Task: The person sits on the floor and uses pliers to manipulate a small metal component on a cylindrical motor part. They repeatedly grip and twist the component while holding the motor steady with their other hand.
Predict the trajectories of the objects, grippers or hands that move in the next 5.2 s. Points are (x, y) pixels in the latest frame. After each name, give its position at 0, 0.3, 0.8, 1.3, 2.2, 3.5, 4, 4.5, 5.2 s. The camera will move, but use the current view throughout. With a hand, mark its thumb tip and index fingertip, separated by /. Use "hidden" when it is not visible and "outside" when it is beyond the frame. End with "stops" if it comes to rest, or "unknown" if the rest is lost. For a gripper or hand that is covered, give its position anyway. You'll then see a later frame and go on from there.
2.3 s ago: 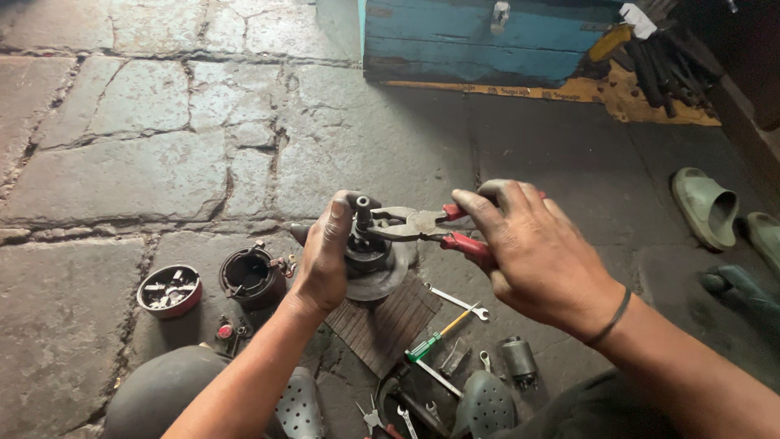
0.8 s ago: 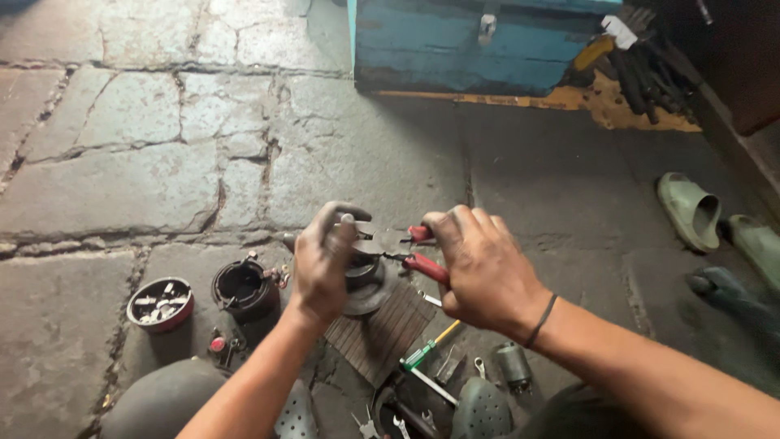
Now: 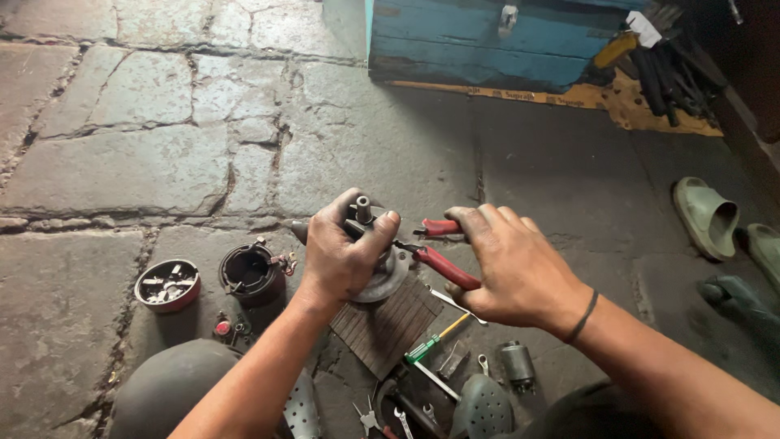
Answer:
red-handled pliers: (417, 240) (425, 233) (429, 237) (426, 234) (427, 246) (435, 235) (426, 235) (423, 222) (444, 213)
cylindrical motor part with geared shaft: (370, 257) (374, 261) (376, 264) (374, 254) (377, 252) (388, 245) stops
left hand: (393, 214)/(380, 227) (402, 219)/(382, 235) (420, 250)/(386, 200) (406, 246)/(375, 199) (412, 247)/(365, 197) (415, 253)/(391, 189) (415, 256)/(391, 197) (410, 244)/(390, 198) (412, 246)/(394, 199)
right hand: (462, 290)/(451, 210) (482, 267)/(457, 189) (471, 261)/(460, 204) (475, 274)/(469, 207) (467, 281)/(462, 224) (453, 257)/(455, 210) (453, 266)/(442, 211) (435, 240)/(420, 174) (477, 223)/(478, 162)

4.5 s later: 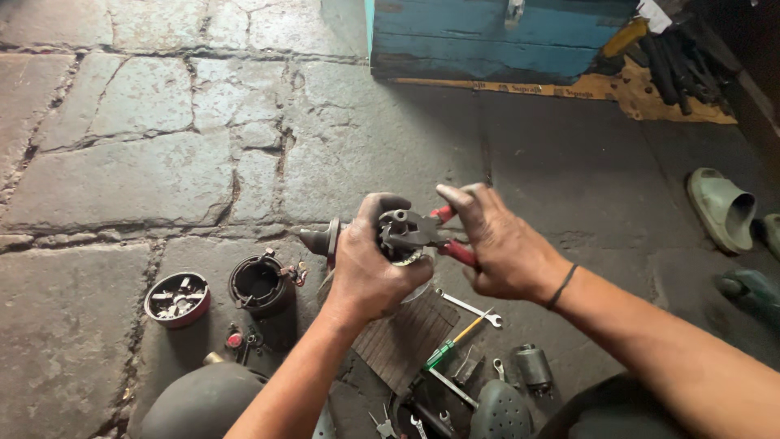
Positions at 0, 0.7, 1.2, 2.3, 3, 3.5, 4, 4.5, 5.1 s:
red-handled pliers: (441, 232) (464, 223) (516, 175) (492, 248) (488, 235) (475, 221) (476, 215) (494, 224) (491, 208)
cylindrical motor part with geared shaft: (399, 254) (403, 254) (406, 242) (379, 242) (388, 245) (389, 237) (408, 237) stops
left hand: (429, 256)/(407, 209) (431, 258)/(411, 209) (437, 248)/(416, 212) (403, 230)/(375, 201) (411, 225)/(383, 203) (403, 214)/(386, 192) (433, 244)/(411, 202) (428, 248)/(411, 208) (427, 251)/(405, 192)
right hand: (453, 250)/(438, 183) (498, 233)/(499, 170) (515, 211)/(484, 201) (496, 279)/(472, 305) (503, 283)/(469, 287) (475, 267)/(453, 269) (472, 272)/(452, 249) (491, 271)/(493, 220) (489, 260)/(490, 240)

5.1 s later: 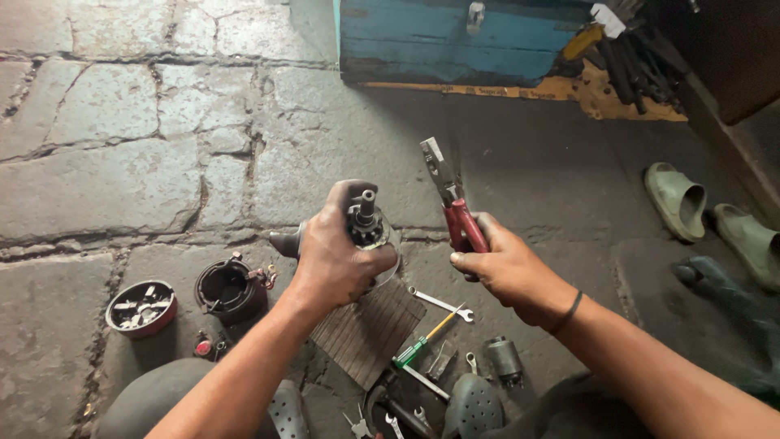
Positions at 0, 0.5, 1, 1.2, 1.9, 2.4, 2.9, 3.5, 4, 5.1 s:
red-handled pliers: (453, 207) (458, 202) (450, 211) (447, 212) (443, 217) (440, 220) (439, 223) (438, 223) (435, 225) (464, 233)
left hand: (391, 250)/(368, 194) (391, 250)/(363, 182) (390, 252)/(365, 182) (392, 254)/(366, 186) (394, 259)/(372, 191) (391, 254)/(366, 183) (398, 264)/(376, 192) (387, 254)/(365, 183) (390, 262)/(366, 192) (412, 245)/(379, 219)
right hand: (453, 258)/(455, 238) (455, 248)/(458, 229) (452, 261)/(454, 242) (450, 263)/(454, 247) (447, 268)/(447, 249) (447, 271)/(448, 255) (444, 273)/(445, 255) (444, 272)/(441, 245) (444, 277)/(434, 253) (448, 252)/(434, 248)

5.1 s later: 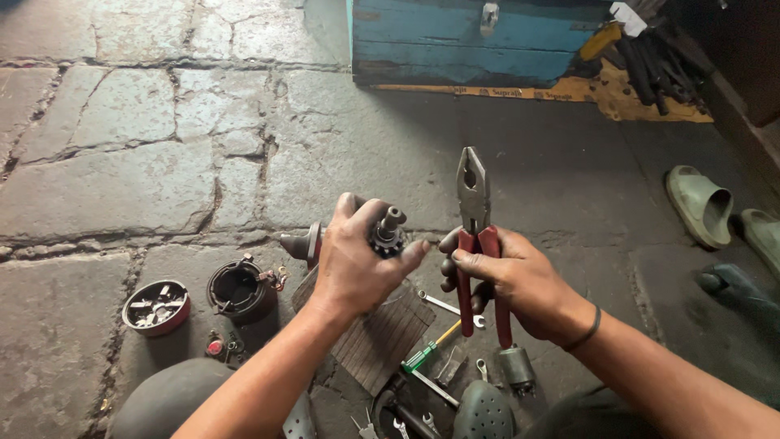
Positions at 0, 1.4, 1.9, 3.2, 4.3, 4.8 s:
red-handled pliers: (477, 234) (444, 251) (439, 232) (429, 242) (415, 243) (433, 232)
cylindrical motor part with geared shaft: (379, 250) (373, 262) (376, 263) (378, 265) (370, 264) (373, 251)
left hand: (424, 246)/(391, 219) (406, 252)/(390, 213) (409, 256)/(383, 199) (410, 263)/(383, 197) (405, 252)/(393, 225) (403, 245)/(371, 192)
right hand: (460, 253)/(446, 249) (444, 275)/(427, 239) (447, 250)/(431, 200) (446, 237)/(429, 219) (440, 296)/(431, 209) (488, 292)/(486, 204)

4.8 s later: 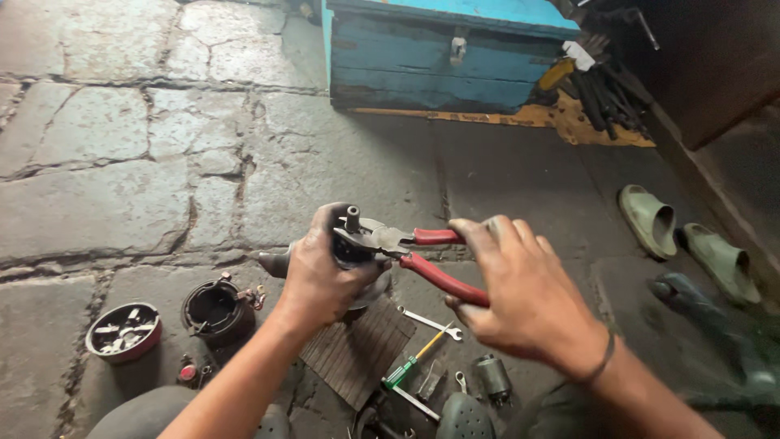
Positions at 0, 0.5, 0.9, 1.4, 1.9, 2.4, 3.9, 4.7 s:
red-handled pliers: (411, 248) (421, 262) (413, 269) (414, 274) (402, 271) (401, 271) (406, 256) (392, 244)
cylindrical motor part with geared shaft: (353, 267) (367, 277) (361, 265) (362, 262) (354, 266) (353, 267) (350, 273) (337, 272)
left hand: (383, 261)/(351, 211) (399, 276)/(374, 216) (392, 269)/(360, 210) (392, 280)/(346, 194) (377, 274)/(329, 195) (380, 275)/(341, 198) (372, 278)/(363, 231) (360, 263)/(324, 233)
right hand: (462, 303)/(458, 221) (493, 307)/(466, 234) (462, 319)/(454, 247) (449, 323)/(445, 249) (438, 328)/(434, 251) (438, 325)/(434, 251) (474, 292)/(438, 217) (460, 265)/(430, 212)

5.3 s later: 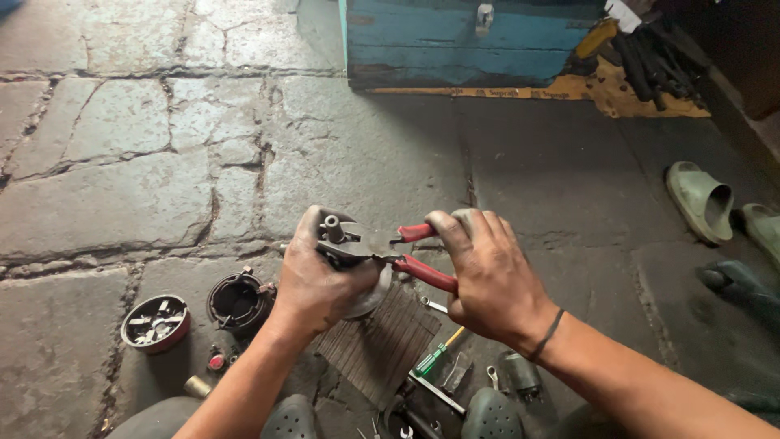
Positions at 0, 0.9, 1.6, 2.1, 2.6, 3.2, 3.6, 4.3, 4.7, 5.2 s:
red-handled pliers: (400, 249) (418, 263) (416, 267) (413, 260) (416, 259) (416, 265) (418, 270) (405, 270) (406, 266) (403, 261)
cylindrical motor part with geared shaft: (349, 273) (361, 281) (356, 270) (355, 277) (352, 279) (360, 281) (360, 290) (344, 279) (343, 275) (337, 271)
left hand: (374, 261)/(349, 232) (390, 278)/(370, 233) (388, 268)/(363, 239) (380, 288)/(372, 237) (382, 278)/(365, 243) (388, 286)/(359, 215) (396, 289)/(319, 182) (444, 280)/(454, 200) (466, 302)/(436, 243) (463, 307)/(432, 247)
right hand: (458, 267)/(430, 213) (473, 290)/(452, 231) (467, 312)/(455, 240) (474, 300)/(456, 229) (480, 287)/(459, 224) (465, 297)/(451, 241) (462, 298)/(451, 242) (452, 293)/(465, 235) (481, 311)/(481, 226) (486, 219)/(471, 227)

